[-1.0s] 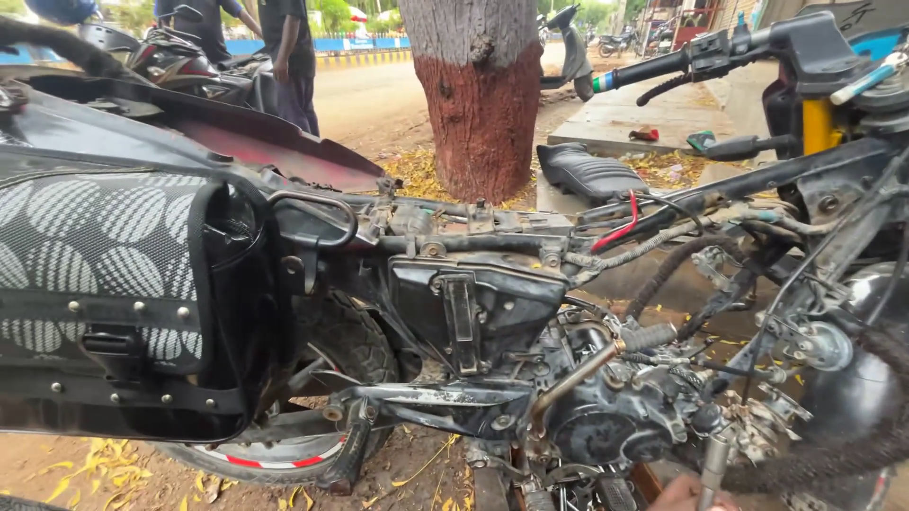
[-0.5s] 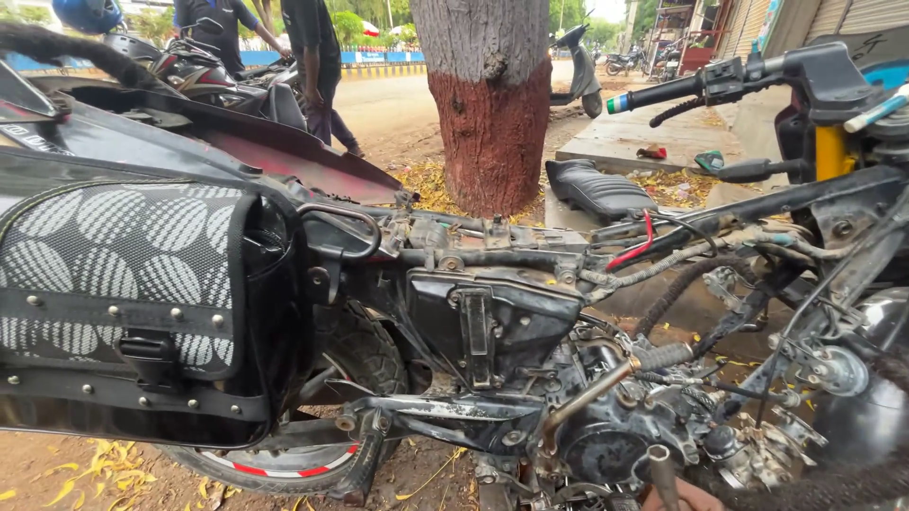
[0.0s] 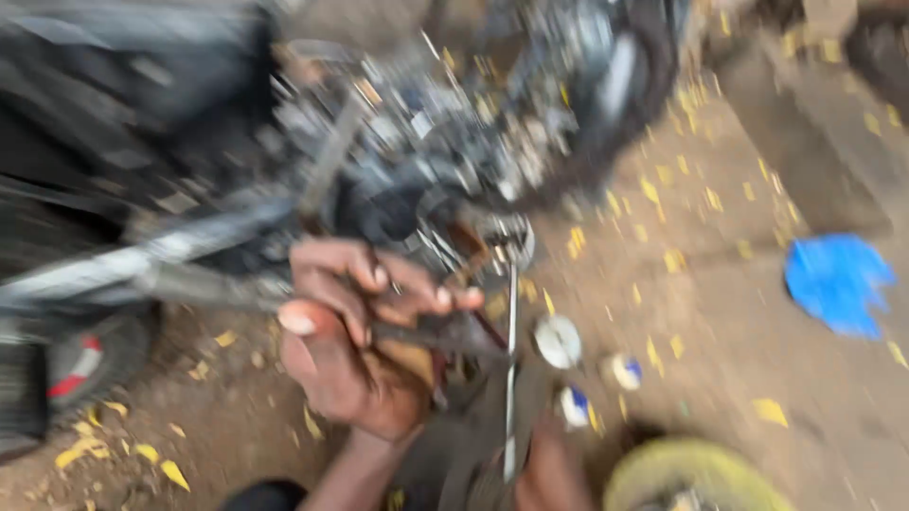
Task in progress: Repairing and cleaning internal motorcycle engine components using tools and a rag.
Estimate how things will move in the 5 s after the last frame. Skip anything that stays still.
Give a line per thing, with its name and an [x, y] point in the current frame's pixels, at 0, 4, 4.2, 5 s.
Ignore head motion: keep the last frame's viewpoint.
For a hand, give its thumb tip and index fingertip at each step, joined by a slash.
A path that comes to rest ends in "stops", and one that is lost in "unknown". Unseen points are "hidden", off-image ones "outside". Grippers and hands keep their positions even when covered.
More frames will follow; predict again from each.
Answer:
T-handle socket wrench: [511, 362] hidden [582, 442] [663, 411]
dark grey rag: [466, 440] hidden hidden [546, 461]

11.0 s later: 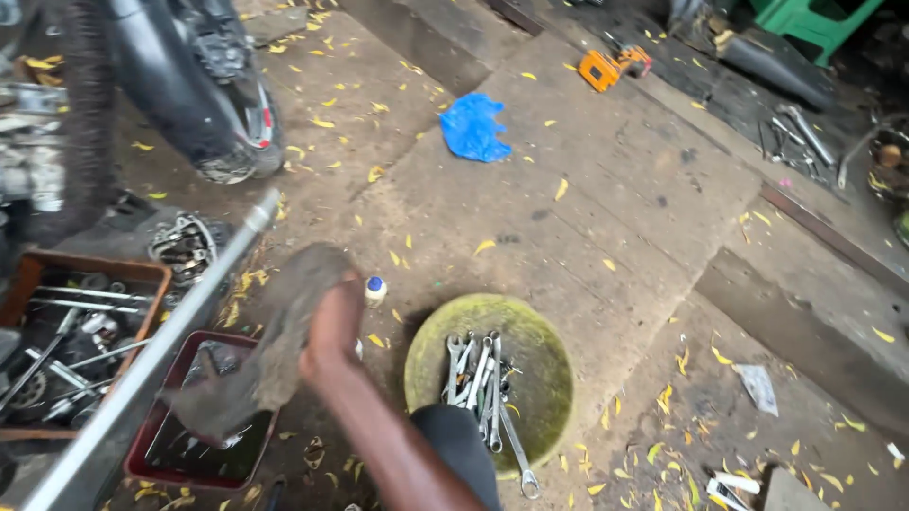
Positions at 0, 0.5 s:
T-handle socket wrench: [328, 311] [337, 201]
dark grey rag: [277, 341] [323, 392]
right hand: [328, 271]/[315, 261] [326, 305]/[304, 304]

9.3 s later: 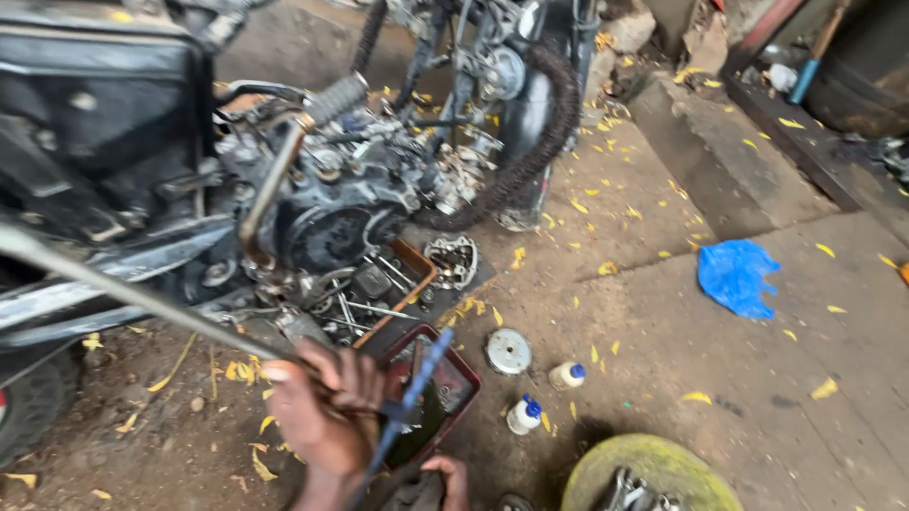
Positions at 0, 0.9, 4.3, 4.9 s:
T-handle socket wrench: [199, 324] [429, 288] hidden hidden
dark grey rag: [416, 494] [441, 499] [518, 356] [487, 349]
round metal clutch assembly: [507, 351] [507, 351] [458, 375] [456, 380]
left hand: [284, 370]/[335, 386] [437, 365]/[447, 398] [435, 322]/[473, 316] [413, 334]/[454, 324]
right hand: [423, 494]/[426, 485] [435, 460]/[439, 426] [479, 365]/[473, 336] [466, 356]/[473, 327]

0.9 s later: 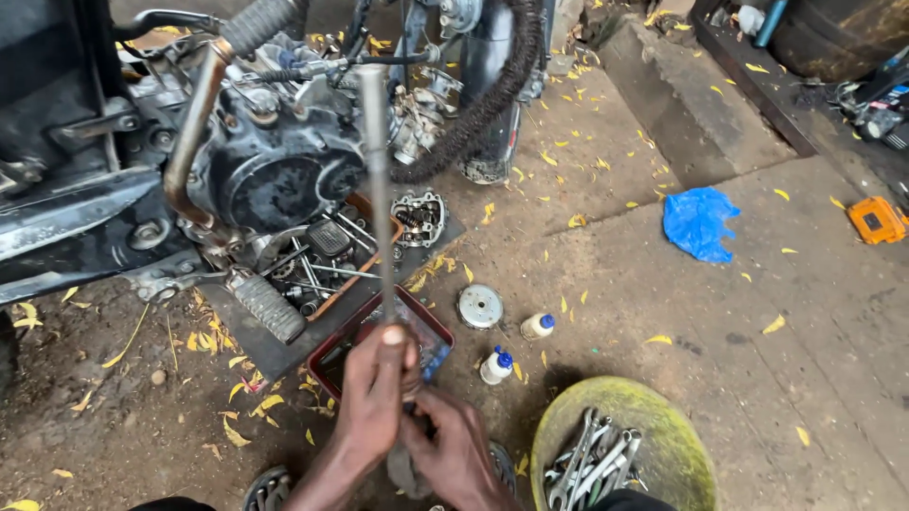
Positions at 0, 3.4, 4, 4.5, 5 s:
dark grey rag: [408, 461] [483, 315] [448, 310] [462, 345] [440, 340]
round metal clutch assembly: [480, 305] [419, 338] [416, 343] [385, 334] [391, 325]
left hand: [394, 329]/[408, 362] [396, 285]/[437, 277] [371, 298]/[416, 286] [308, 294]/[369, 281] [328, 286]/[380, 281]
right hand: [401, 424]/[404, 390] [444, 327]/[436, 297] [426, 318]/[432, 288] [495, 325]/[480, 303] [492, 314]/[454, 302]

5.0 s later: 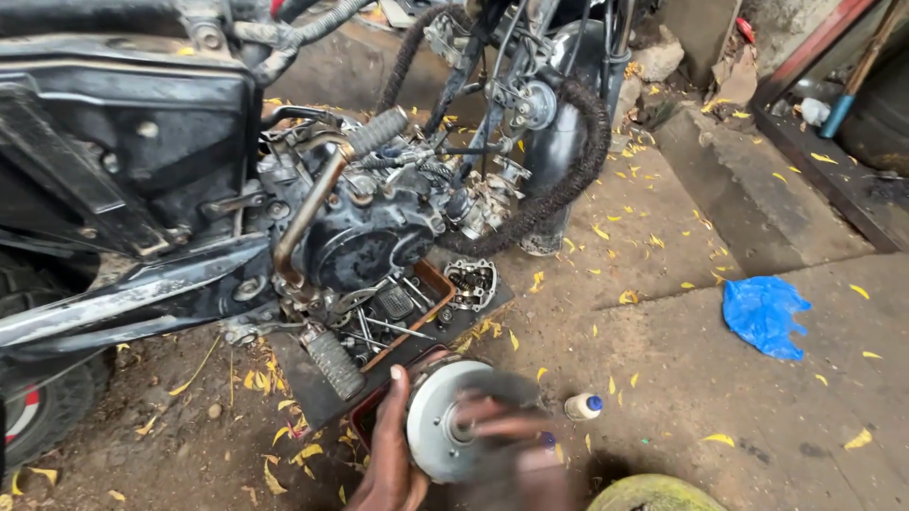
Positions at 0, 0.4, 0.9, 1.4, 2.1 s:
dark grey rag: [500, 440] [497, 426] [485, 446] [500, 406] [585, 440]
round metal clutch assembly: [454, 422] [454, 426] [463, 422] [446, 432] [438, 406]
left hand: [393, 370]/[441, 365] [420, 388]/[456, 397] [402, 396]/[422, 374] [409, 393]/[447, 390] [357, 376]/[410, 350]
right hand: [558, 419]/[516, 398] [438, 457]/[466, 395] [448, 464]/[480, 401] [440, 442]/[443, 395] [654, 405]/[631, 384]

